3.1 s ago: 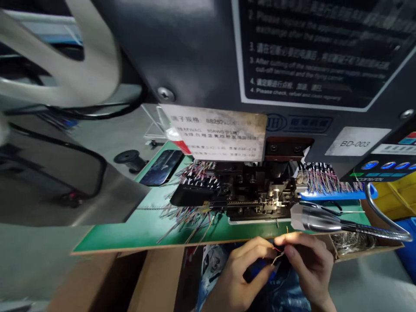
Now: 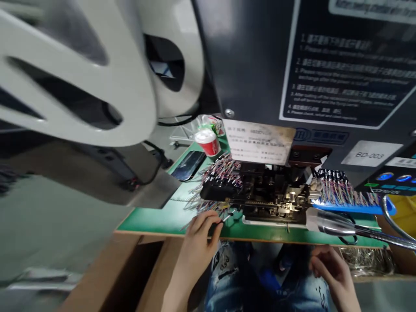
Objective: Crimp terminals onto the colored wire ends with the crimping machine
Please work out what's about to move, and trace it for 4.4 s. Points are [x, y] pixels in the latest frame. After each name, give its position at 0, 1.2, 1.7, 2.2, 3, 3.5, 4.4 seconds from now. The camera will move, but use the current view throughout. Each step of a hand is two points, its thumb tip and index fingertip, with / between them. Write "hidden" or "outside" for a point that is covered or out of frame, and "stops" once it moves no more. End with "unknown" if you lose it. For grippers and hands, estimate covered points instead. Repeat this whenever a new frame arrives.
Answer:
multicolored wire harness: [221, 222] [285, 252] [285, 259] [292, 261] [287, 254] [283, 252] [280, 254]
left hand: [218, 222]/[220, 224] [288, 251]/[284, 237] [278, 237]/[278, 243] [290, 247]/[288, 253] [286, 244]/[286, 249] [281, 242]/[280, 249] [278, 239]/[279, 244]
right hand: [313, 257]/[312, 259] [282, 254]/[278, 254] [285, 258]/[279, 251] [287, 269]/[285, 255] [276, 260]/[290, 255] [279, 254]/[281, 248] [275, 253]/[279, 255]

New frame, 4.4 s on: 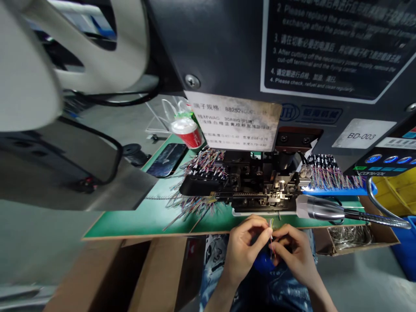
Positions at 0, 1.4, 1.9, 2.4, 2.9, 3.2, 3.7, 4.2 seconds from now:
multicolored wire harness: [272, 244] [272, 239] [271, 237] [271, 244] [274, 230] [274, 223] [276, 221] [276, 220]
left hand: [269, 229]/[270, 234] [266, 234]/[268, 241] [267, 233]/[268, 237] [274, 253]/[280, 252] [282, 235]/[280, 242] [280, 226]/[282, 230] [279, 224]/[283, 222] [279, 224]/[283, 220]
right hand: [267, 243]/[271, 244] [270, 242]/[272, 239] [270, 237]/[268, 234] [270, 237]/[267, 239] [274, 214]/[272, 215] [274, 211]/[268, 210] [275, 209]/[269, 206] [275, 208]/[270, 203]

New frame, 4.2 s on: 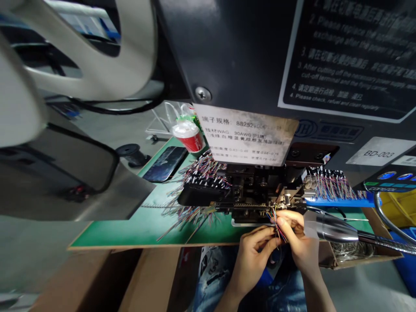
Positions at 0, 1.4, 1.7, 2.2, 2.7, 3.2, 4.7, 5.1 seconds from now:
multicolored wire harness: [280, 233] [280, 232] [278, 244] [281, 237] [280, 233] [276, 243] [277, 248] [279, 235]
left hand: [283, 238]/[287, 233] [288, 239]/[285, 240] [288, 254]/[282, 259] [290, 245]/[284, 247] [285, 239]/[285, 241] [285, 256]/[282, 255] [281, 262]/[282, 265] [285, 241]/[281, 246]
right hand: [278, 220]/[273, 214] [280, 217]/[273, 214] [278, 226]/[274, 228] [281, 220]/[276, 219] [280, 217]/[274, 213] [278, 226]/[274, 227] [279, 227]/[273, 229] [280, 216]/[275, 212]

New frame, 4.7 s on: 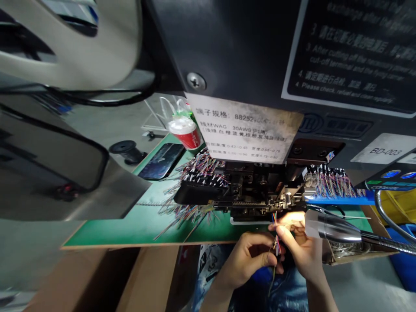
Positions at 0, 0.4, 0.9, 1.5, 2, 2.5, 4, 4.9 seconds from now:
multicolored wire harness: [276, 247] [279, 233] [278, 232] [277, 238] [276, 232] [274, 245] [276, 248] [279, 233]
left hand: [281, 261]/[281, 264] [285, 240]/[280, 245] [284, 239]/[279, 244] [287, 248]/[281, 247] [279, 237]/[278, 243] [282, 257]/[278, 260] [284, 263]/[276, 265] [281, 237]/[279, 240]
right hand: [279, 225]/[273, 227] [280, 215]/[275, 211] [279, 213]/[273, 210] [281, 221]/[273, 225] [278, 215]/[275, 213] [276, 227]/[274, 233] [276, 229]/[274, 234] [278, 215]/[275, 213]

